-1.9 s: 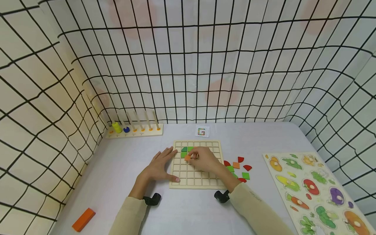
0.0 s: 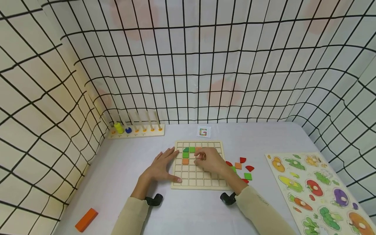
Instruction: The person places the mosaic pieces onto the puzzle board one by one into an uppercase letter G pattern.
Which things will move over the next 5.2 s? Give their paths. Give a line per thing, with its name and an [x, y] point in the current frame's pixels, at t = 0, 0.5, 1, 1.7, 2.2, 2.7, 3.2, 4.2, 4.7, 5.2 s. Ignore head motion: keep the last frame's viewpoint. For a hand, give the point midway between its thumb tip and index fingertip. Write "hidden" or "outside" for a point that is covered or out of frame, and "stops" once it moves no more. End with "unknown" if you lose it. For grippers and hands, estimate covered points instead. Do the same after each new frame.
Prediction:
light green square tile: [234, 169] [234, 169] [234, 169] [234, 169] [232, 170] [232, 168] [223, 162] [195, 165] [188, 168] [185, 168]
right hand: [197, 159] [213, 157] [227, 162] [237, 168] [236, 169] [237, 168] [228, 163] [199, 167] [193, 168] [190, 168]

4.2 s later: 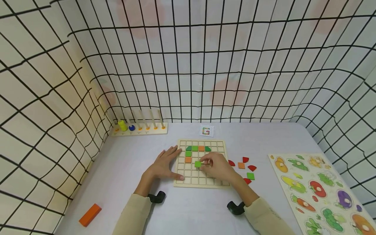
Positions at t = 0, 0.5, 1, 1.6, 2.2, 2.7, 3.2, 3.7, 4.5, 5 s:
light green square tile: [198, 164] [191, 166] [188, 166] stops
red quarter-circle tile: [245, 159] [245, 159] [245, 159] [245, 159] [245, 159] [245, 159] [245, 159] [245, 159] [240, 159] [238, 156]
right hand: [202, 165] [196, 167] [193, 166] [193, 166] [204, 163] [228, 159] [243, 159] [246, 158] [244, 161] [241, 158]

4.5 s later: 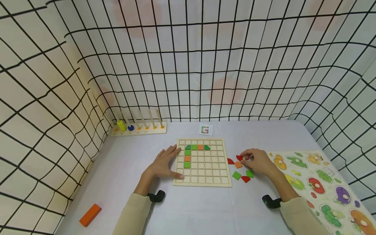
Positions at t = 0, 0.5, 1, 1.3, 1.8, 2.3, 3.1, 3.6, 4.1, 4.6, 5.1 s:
red quarter-circle tile: [239, 157] [237, 155] [222, 156] [211, 159] [199, 164] [189, 169] stops
right hand: [243, 159] [240, 156] [226, 159] [215, 160] [202, 165] [193, 169] [192, 169] [193, 168] [212, 163] [232, 165] [238, 174]

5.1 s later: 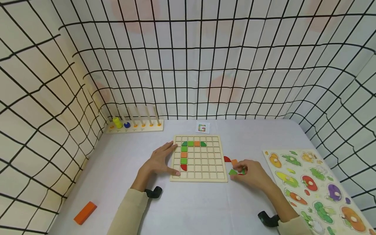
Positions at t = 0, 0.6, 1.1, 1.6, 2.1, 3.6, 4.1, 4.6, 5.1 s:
light green square tile: [233, 172] [234, 172] [229, 165] [213, 160] [200, 162] [190, 168] stops
right hand: [234, 172] [236, 172] [231, 165] [216, 161] [203, 164] [193, 169] [201, 165] [219, 162] [234, 159]

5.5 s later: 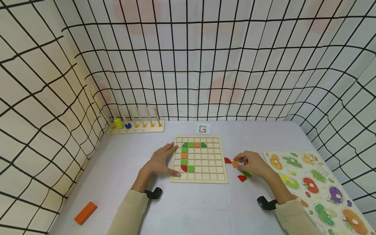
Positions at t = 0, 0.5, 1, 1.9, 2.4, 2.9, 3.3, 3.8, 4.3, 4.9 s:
orange square tile: [235, 164] [234, 163] [228, 161] [212, 164] [203, 166] [199, 168] stops
right hand: [237, 164] [237, 163] [231, 162] [214, 165] [205, 167] [201, 169] [201, 169] [201, 169] [212, 165] [226, 164]

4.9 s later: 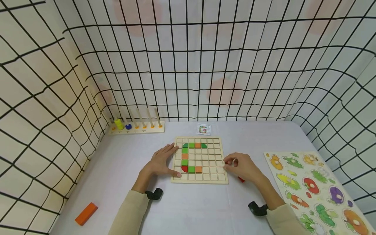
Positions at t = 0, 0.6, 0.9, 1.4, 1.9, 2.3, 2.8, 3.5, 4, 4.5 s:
red quarter-circle tile: [227, 162] [229, 163] [230, 165] [229, 168] [229, 168] [228, 166] [222, 164] [209, 165] [206, 168] [206, 169]
right hand: [227, 164] [230, 164] [232, 163] [232, 167] [231, 168] [230, 166] [224, 165] [210, 167] [207, 169] [207, 170]

